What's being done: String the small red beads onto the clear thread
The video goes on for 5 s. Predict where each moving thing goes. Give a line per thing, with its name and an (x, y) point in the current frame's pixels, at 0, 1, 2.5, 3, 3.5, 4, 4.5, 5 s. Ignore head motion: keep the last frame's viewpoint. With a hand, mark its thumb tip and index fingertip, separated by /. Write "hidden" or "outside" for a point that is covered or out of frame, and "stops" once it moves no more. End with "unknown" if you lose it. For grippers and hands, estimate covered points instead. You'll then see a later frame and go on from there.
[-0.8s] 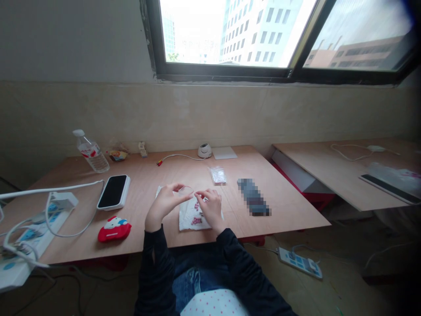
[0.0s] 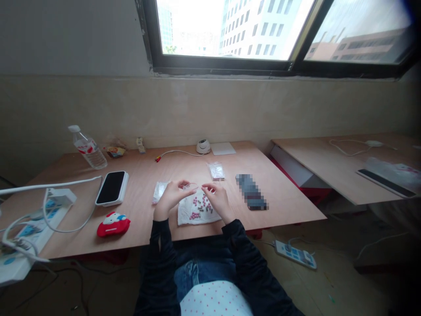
left hand: (197, 191)/(194, 186) (197, 192)/(193, 182) (196, 200)/(195, 188) (197, 201)/(196, 189) (195, 198)/(194, 188) stops
right hand: (204, 188)/(202, 188) (198, 198)/(198, 199) (200, 200)/(199, 202) (202, 185)/(201, 187) (197, 202)/(197, 201) (197, 199)/(197, 200) (200, 186)/(198, 187) (200, 202)/(201, 203)

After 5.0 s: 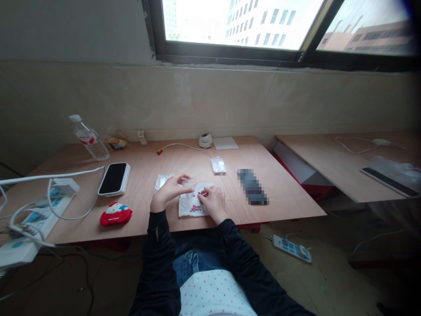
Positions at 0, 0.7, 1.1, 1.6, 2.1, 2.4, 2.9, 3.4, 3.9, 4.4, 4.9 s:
clear beading thread: (189, 179) (190, 180) (191, 180) (191, 178) (192, 177) (192, 177) (197, 175) (197, 176) (199, 172) (196, 169) (201, 169)
left hand: (194, 191)/(193, 181) (194, 192)/(193, 182) (195, 193)/(194, 181) (194, 185)/(192, 179) (196, 181)/(189, 182) (196, 182)/(188, 182) (196, 178)/(192, 182) (195, 178)/(192, 181) (194, 174)/(193, 177) (192, 173)/(192, 175) (200, 170)/(202, 172)
right hand: (201, 195)/(201, 196) (199, 193)/(200, 193) (203, 185)/(202, 186) (196, 185)/(194, 179) (193, 187)/(196, 176) (192, 186)/(194, 177) (204, 179)/(201, 180) (206, 178)/(204, 180) (209, 175)/(206, 177) (202, 171)/(200, 173) (206, 169)/(204, 170)

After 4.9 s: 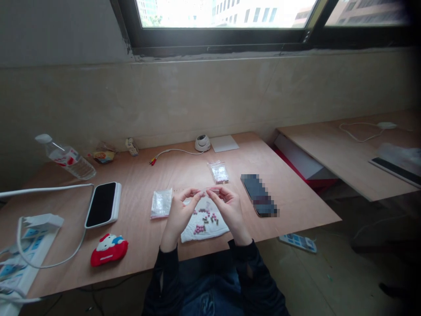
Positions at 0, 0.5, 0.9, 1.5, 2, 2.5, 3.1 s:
clear beading thread: (203, 191) (210, 191) (208, 191) (201, 196) (202, 195) (202, 202) (202, 202)
left hand: (203, 194)/(204, 195) (209, 194)/(211, 196) (208, 193)/(211, 194) (200, 198)/(201, 198) (199, 201)/(198, 198) (203, 205)/(202, 203) (202, 203)/(202, 205)
right hand: (209, 192)/(207, 192) (214, 194)/(211, 193) (214, 191)/(211, 191) (205, 198)/(203, 199) (209, 198)/(206, 199) (205, 204)/(205, 212) (208, 206)/(222, 219)

